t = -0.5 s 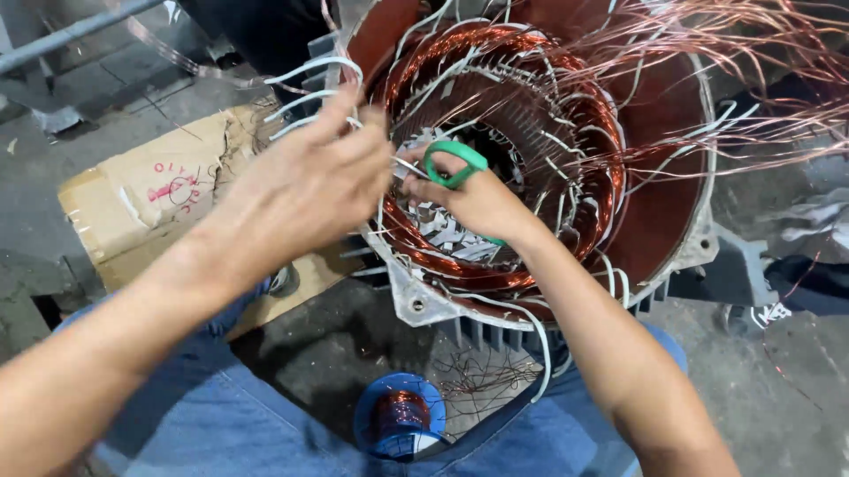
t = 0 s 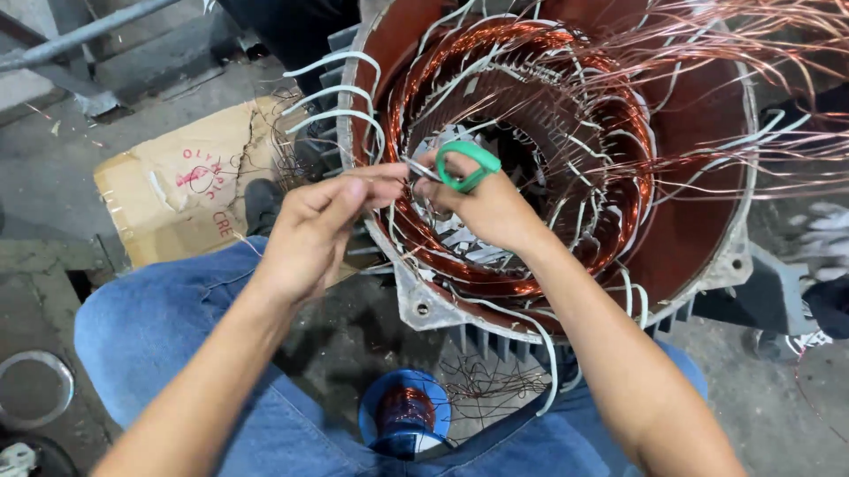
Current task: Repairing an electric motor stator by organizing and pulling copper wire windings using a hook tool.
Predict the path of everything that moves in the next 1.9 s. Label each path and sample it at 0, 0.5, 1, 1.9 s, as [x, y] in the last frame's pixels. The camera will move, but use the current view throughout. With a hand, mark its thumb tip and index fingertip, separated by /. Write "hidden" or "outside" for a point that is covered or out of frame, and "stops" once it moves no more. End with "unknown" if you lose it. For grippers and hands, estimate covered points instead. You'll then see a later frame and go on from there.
green-handled scissors: [451, 172] [497, 194] [469, 183] [468, 146]
thin copper wire lead: [395, 192] [370, 194] [365, 196] [388, 195]
left hand: [368, 188]/[399, 195] [349, 164]/[377, 195] [339, 157]/[366, 198] [384, 152]/[398, 198]
right hand: [426, 189]/[413, 169] [486, 146]/[458, 181] [449, 174]/[449, 177] [432, 160]/[438, 159]

